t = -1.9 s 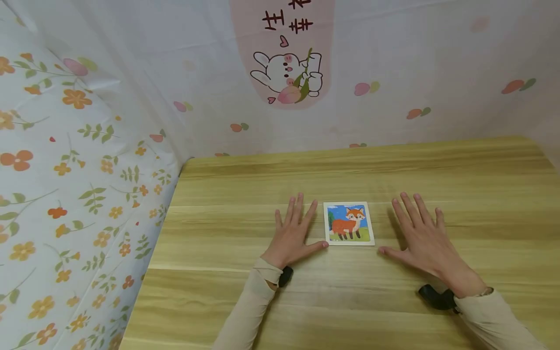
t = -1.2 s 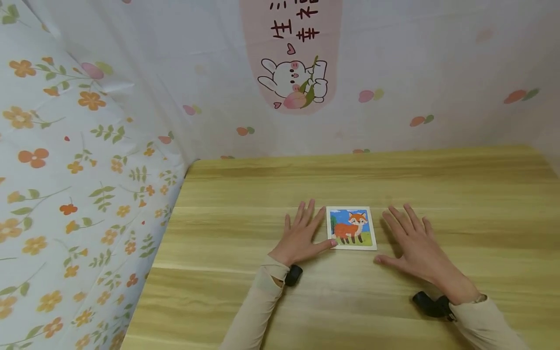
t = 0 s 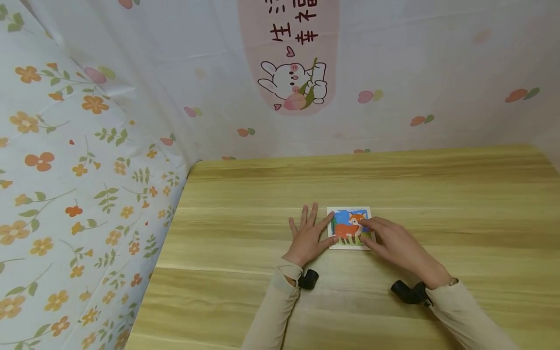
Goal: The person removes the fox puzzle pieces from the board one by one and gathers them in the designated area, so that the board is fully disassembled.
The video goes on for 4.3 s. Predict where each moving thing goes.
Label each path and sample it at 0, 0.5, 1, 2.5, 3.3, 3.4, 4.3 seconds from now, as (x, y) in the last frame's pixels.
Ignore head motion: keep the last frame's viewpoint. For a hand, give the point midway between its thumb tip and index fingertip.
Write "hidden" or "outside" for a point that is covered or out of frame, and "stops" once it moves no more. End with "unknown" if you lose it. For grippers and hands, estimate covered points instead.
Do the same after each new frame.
right hand: (365, 233) (358, 221) (348, 221) stops

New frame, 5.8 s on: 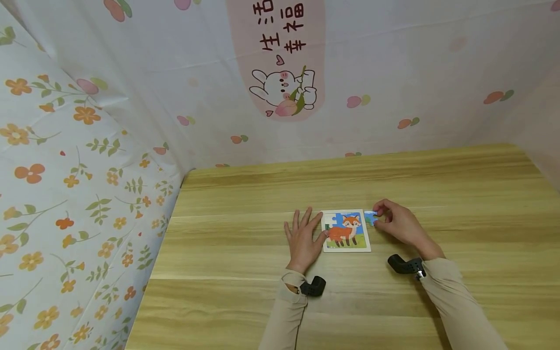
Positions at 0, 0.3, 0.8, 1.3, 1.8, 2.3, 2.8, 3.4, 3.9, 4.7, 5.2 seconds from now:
right hand: (381, 218) (380, 217) (380, 217) (380, 217) (381, 216) (384, 213) (384, 210) (358, 220) (354, 219) stops

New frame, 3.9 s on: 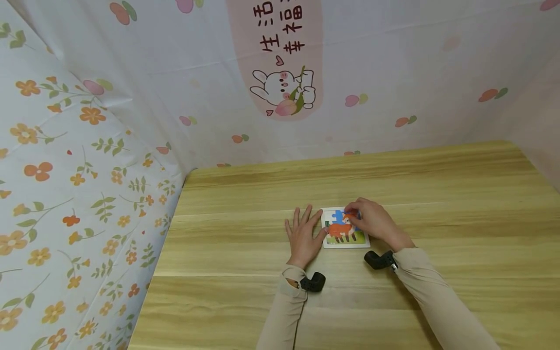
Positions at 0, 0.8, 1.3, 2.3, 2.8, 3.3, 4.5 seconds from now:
puzzle piece with sky and fox ear: (341, 215) (341, 215) (341, 215) (341, 214) (341, 214) (341, 214) (356, 210)
right hand: (353, 216) (352, 215) (353, 215) (352, 213) (351, 213) (353, 214) (370, 210)

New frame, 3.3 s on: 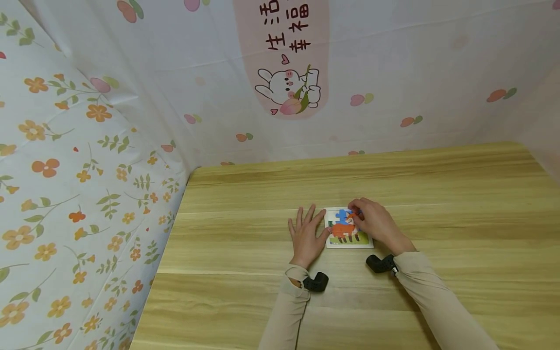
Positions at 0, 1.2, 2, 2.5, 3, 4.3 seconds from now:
puzzle piece with sky and fox ear: (345, 214) (360, 211) (383, 210) (390, 213) stops
right hand: (357, 214) (374, 210) (398, 209) (405, 212) stops

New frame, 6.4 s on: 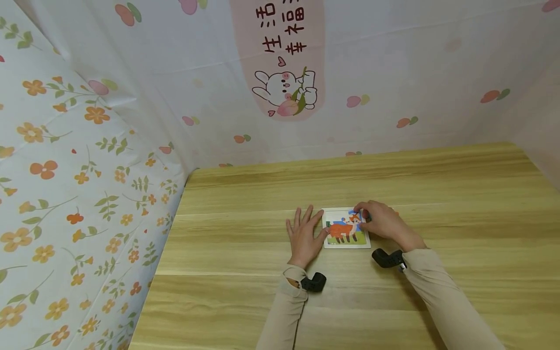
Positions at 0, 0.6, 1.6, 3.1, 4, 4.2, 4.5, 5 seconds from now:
puzzle piece with fox face: (354, 216) (354, 216) (357, 216) (359, 215) (385, 211) (395, 210) (404, 214) (407, 216)
right hand: (363, 220) (362, 218) (362, 217) (364, 218) (394, 212) (404, 212) (415, 214) (417, 217)

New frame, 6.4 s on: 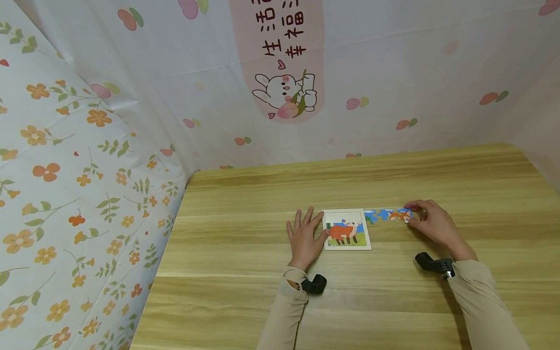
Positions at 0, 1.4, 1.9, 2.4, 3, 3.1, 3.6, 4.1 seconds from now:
right hand: (413, 216) (418, 210) (374, 211) (345, 228) stops

